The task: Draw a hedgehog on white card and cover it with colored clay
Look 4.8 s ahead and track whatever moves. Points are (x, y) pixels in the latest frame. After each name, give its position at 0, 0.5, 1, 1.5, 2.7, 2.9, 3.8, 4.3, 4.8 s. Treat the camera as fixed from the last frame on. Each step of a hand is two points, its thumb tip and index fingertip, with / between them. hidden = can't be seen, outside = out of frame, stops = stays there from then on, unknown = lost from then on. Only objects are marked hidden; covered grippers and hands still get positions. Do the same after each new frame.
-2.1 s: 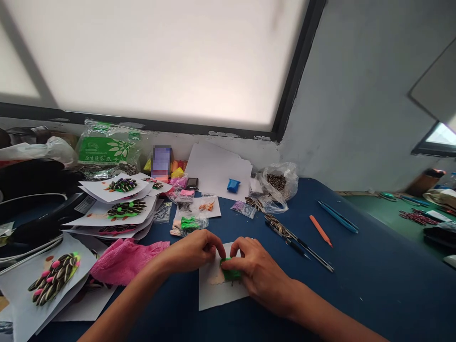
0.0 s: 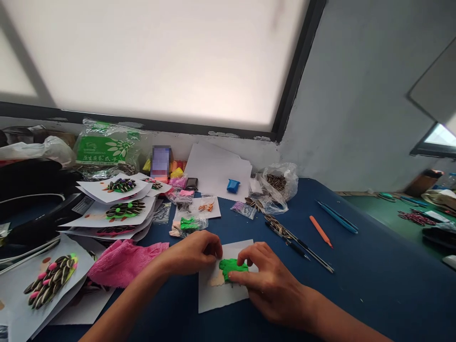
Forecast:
left hand: (211, 261)/(220, 263) (210, 260)/(219, 262) (210, 262)/(219, 263) (217, 297)/(218, 260) stops
right hand: (250, 281)/(228, 279) (238, 300)/(230, 288) (241, 297)/(229, 289) (249, 280)/(235, 271) (250, 290)/(239, 277) (252, 288)/(241, 277) (252, 276)/(251, 275) (246, 275)/(245, 281) (255, 282)/(245, 280)

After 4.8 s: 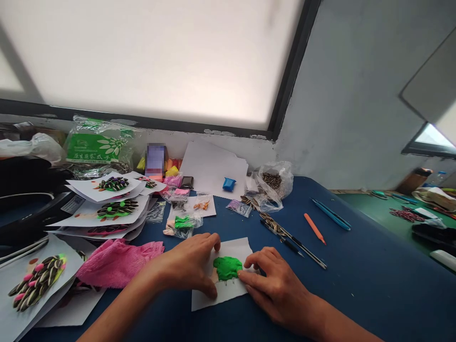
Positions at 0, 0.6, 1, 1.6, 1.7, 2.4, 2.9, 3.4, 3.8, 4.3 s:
right hand: (249, 278)/(239, 277) (247, 285)/(235, 277) (242, 286)/(231, 280) (245, 284)/(233, 275) (245, 286)/(231, 274) (234, 291)/(222, 278) (235, 288)/(224, 283) (234, 300)/(225, 292) (237, 304)/(225, 292) (238, 298)/(227, 288)

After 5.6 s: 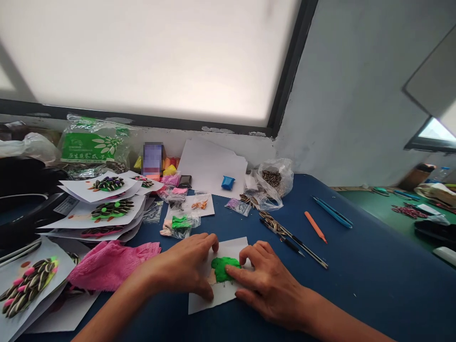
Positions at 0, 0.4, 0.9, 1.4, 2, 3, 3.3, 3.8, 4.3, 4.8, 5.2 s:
right hand: (238, 288)/(227, 271) (232, 290)/(221, 268) (227, 282)/(220, 267) (231, 278)/(221, 259) (227, 283)/(218, 261) (234, 279)/(223, 263) (234, 276)/(222, 259) (228, 268)/(218, 261) (236, 281)/(225, 262) (240, 271)/(228, 258) (246, 278)/(237, 271)

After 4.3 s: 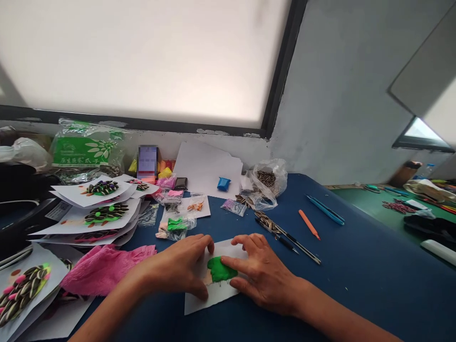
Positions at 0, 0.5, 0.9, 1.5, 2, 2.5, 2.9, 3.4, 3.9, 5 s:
right hand: (232, 280)/(221, 262) (235, 270)/(224, 258) (241, 277)/(233, 270) (235, 283)/(227, 265) (231, 285)/(221, 264) (222, 291)/(212, 271) (220, 284)/(212, 267) (217, 288)/(210, 266) (219, 293)/(212, 275) (225, 291)/(216, 273)

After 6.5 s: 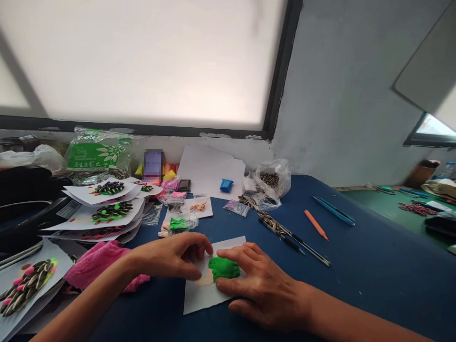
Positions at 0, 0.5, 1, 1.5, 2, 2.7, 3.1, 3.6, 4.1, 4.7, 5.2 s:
left hand: (198, 277)/(211, 259) (204, 295)/(208, 262) (203, 295)/(210, 262) (203, 295)/(209, 262) (203, 295)/(211, 262) (204, 295)/(211, 263) (203, 295)/(209, 263) (202, 295)/(206, 262) (194, 298)/(210, 258) stops
right hand: (229, 302)/(221, 285) (237, 289)/(228, 275) (239, 285)/(231, 279) (225, 287)/(225, 257) (226, 275)/(226, 240) (234, 266)/(230, 238) (254, 274)/(230, 265) (245, 274)/(223, 262) (227, 277)/(219, 254) (217, 286)/(209, 260) (242, 280)/(231, 249)

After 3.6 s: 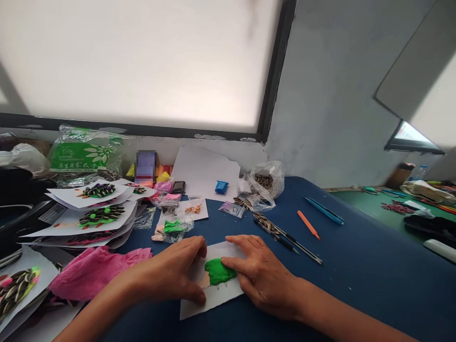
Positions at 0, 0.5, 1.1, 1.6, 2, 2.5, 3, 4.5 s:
left hand: (199, 298)/(202, 265) (190, 302)/(206, 260) (189, 303)/(206, 257) (188, 302)/(206, 254) (186, 302)/(206, 255) (184, 301)/(205, 258) (185, 301)/(205, 258) (201, 239)/(205, 247)
right hand: (241, 275)/(219, 264) (224, 279)/(215, 256) (214, 288)/(206, 263) (239, 281)/(227, 251) (242, 300)/(231, 257) (245, 298)/(232, 266) (244, 291)/(234, 276) (229, 285)/(221, 261)

